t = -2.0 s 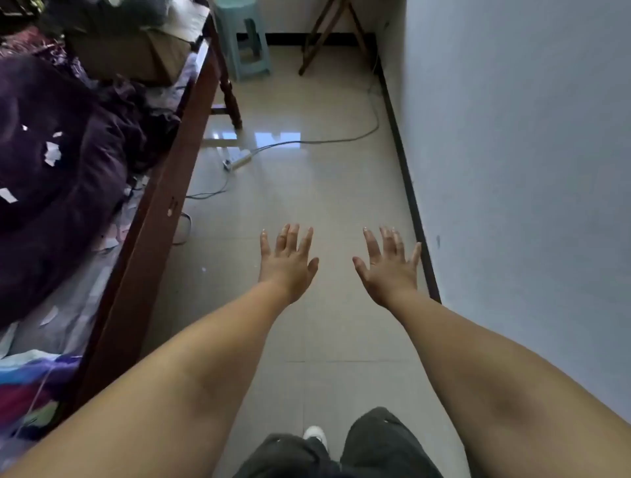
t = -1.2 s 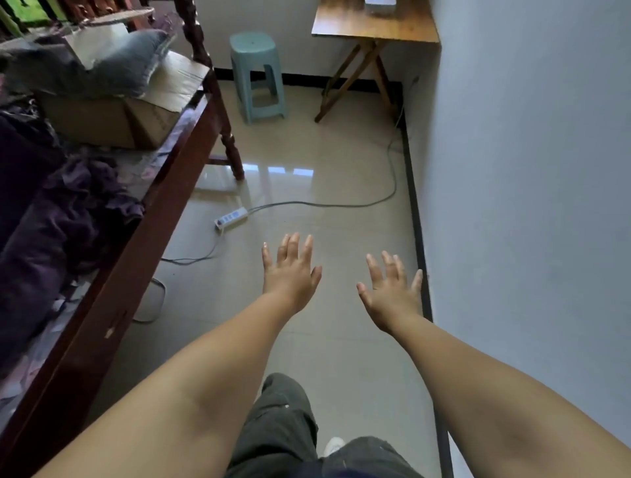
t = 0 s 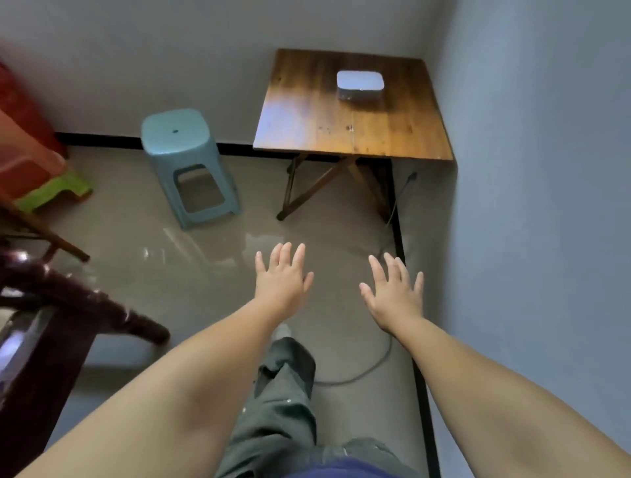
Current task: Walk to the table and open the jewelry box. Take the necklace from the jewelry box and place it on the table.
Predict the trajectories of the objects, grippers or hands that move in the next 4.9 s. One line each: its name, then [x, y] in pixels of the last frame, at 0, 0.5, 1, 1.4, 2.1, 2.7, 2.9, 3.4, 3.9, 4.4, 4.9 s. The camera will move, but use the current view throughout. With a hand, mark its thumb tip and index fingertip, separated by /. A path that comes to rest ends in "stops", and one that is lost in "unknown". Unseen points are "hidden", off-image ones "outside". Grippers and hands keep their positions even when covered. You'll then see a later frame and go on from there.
clear jewelry box with white lid: [360, 85] [360, 85] [360, 85] [359, 82] [360, 72] stops
dark silver necklace with pale pendant: hidden hidden hidden hidden [344, 79] [341, 82] [339, 86] [347, 33] [311, 94] [301, 119] [305, 98]
left hand: [308, 267]/[300, 240] [332, 133]/[327, 119] [350, 88]/[339, 86] [337, 78]/[344, 83] [338, 90]/[334, 84] [339, 90]/[336, 82] [338, 90]/[336, 81] [348, 53]/[350, 55] [304, 85]/[301, 90] [306, 106]/[302, 107] [339, 87]/[340, 87]
right hand: [364, 281]/[375, 254] [370, 146]/[380, 134] [371, 97]/[373, 87] [359, 98]/[357, 89] [378, 57]/[380, 47] [340, 78]/[340, 80] [339, 83]/[339, 85] [349, 31]/[347, 31] [318, 103]/[317, 105] [298, 132]/[303, 135] [360, 75]/[360, 78]

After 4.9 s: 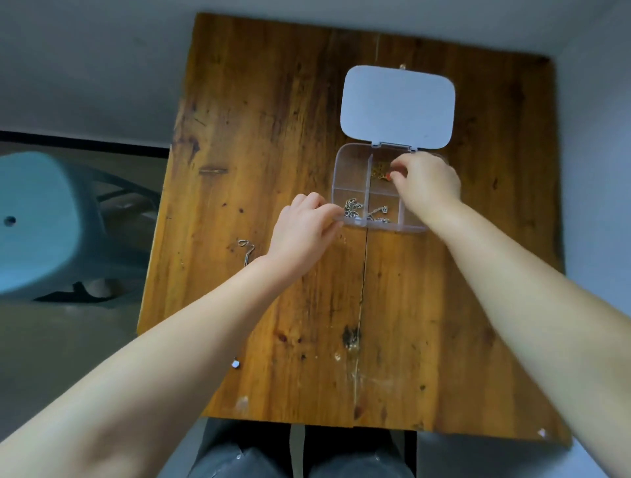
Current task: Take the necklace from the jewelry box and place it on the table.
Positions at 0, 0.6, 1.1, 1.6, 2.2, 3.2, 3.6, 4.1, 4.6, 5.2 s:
gold necklace with red pendant: [383, 172] [391, 177] [321, 286] [290, 309] [293, 320] stops
thin necklace with white flower pendant: [424, 185] [424, 185] [424, 185] [424, 185] [421, 188] [412, 178] [407, 230] [332, 316] [329, 307] [329, 307]
left hand: [338, 217]/[341, 207] [369, 203]/[374, 162] [319, 223]/[300, 241] [307, 261]/[303, 247] [341, 214]/[337, 213] [347, 213]/[344, 199] [388, 215]/[381, 243] [350, 268]/[336, 266] [338, 233]/[337, 215] [337, 211]/[337, 207]
right hand: [397, 166]/[396, 159] [381, 175]/[383, 178] [329, 323]/[325, 323] [283, 348]/[296, 340] [440, 187]/[419, 180] [411, 174]/[411, 175] [438, 225]/[433, 233] [330, 356]/[327, 356] [374, 268]/[365, 263] [358, 220]/[348, 216]

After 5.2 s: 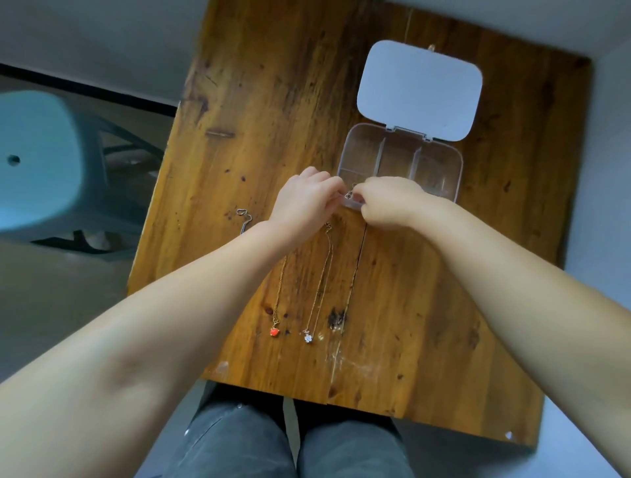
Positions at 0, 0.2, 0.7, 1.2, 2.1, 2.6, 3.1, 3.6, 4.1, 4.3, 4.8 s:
silver necklace with round white pendant: [350, 194] [353, 197] [424, 229] [378, 310] [375, 297] stops
thin silver necklace with small clear pendant: [382, 200] [382, 200] [382, 200] [382, 200] [382, 200] [378, 206] [419, 202] [489, 253] [458, 317] [452, 324] [444, 314]
left hand: [340, 192]/[341, 188] [342, 191]/[343, 187] [401, 196]/[382, 220] [410, 246]/[391, 247] [357, 202]/[358, 194] [356, 197]/[355, 198] [424, 212]/[428, 196] [409, 248]/[402, 269] [413, 360]/[414, 368] [422, 369]/[415, 377] [407, 371]/[418, 346]
right hand: [361, 204]/[352, 199] [358, 198]/[347, 195] [452, 249]/[445, 247] [363, 356]/[362, 356] [410, 200]/[396, 186] [383, 210]/[378, 210] [431, 182]/[419, 185] [565, 240]/[560, 237] [493, 253]/[483, 252] [470, 250]/[459, 247] [464, 251]/[450, 247]

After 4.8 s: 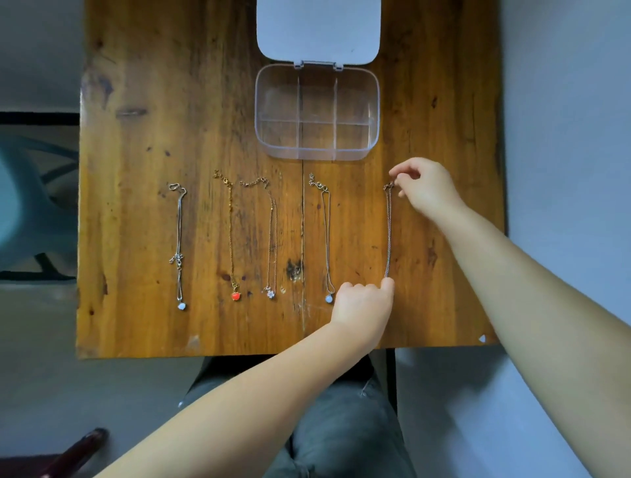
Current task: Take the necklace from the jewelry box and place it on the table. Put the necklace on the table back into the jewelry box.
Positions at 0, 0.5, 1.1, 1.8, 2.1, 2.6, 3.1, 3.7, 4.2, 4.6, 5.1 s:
dark silver necklace with pale pendant: [178, 248] [178, 248] [173, 237] [281, 72] [283, 88] [277, 104] stops
gold necklace with red pendant: [231, 238] [231, 238] [231, 238] [231, 238] [231, 238] [225, 223] [209, 199] [317, 85] [319, 98] stops
silver necklace with round white pendant: [326, 238] [326, 238] [326, 238] [326, 238] [326, 238] [326, 238] [326, 238] [326, 238] [326, 238] [326, 238] [319, 226]
thin silver necklace with small clear pendant: [388, 235] [367, 257] stops
left hand: [376, 304]/[382, 278] [191, 282]/[176, 280] [166, 257]/[163, 265] [252, 79]/[253, 89] [272, 81]/[273, 82] [223, 249]/[216, 256] [233, 219]/[236, 209] [301, 75]/[311, 73] [243, 133]/[263, 132] [318, 186]/[325, 166] [315, 168]/[312, 169]
right hand: [402, 174]/[389, 174] [195, 207]/[189, 200] [193, 225]/[170, 224] [311, 29]/[301, 38] [287, 75]/[277, 80] [238, 204]/[223, 190] [208, 170]/[208, 180] [338, 55]/[333, 56] [313, 162]/[303, 158] [326, 272]/[343, 266] [342, 240]/[341, 242]

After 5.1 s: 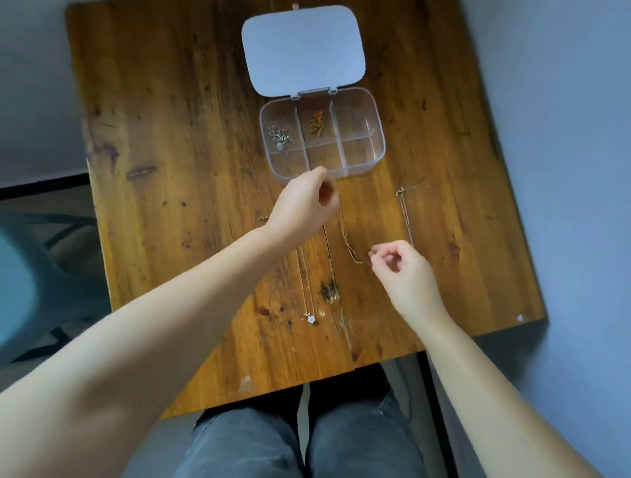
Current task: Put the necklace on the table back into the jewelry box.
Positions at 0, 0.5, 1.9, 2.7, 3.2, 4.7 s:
thin necklace with white flower pendant: [304, 275] [304, 275] [304, 275] [304, 275] [304, 275] [461, 222]
silver necklace with round white pendant: [349, 245] [292, 119] [289, 167] stops
thin silver necklace with small clear pendant: [406, 219] [406, 219] [413, 258] [402, 185] [339, 150] [332, 166]
left hand: [333, 190]/[329, 192] [249, 64]/[250, 72] [389, 197]/[408, 186] [348, 135]/[350, 135] [331, 133]/[332, 139] [446, 159]/[446, 158]
right hand: [372, 254]/[372, 256] [304, 140]/[295, 152] [406, 306]/[419, 306] [414, 207]/[406, 212] [344, 130]/[339, 129] [469, 281]/[471, 276]

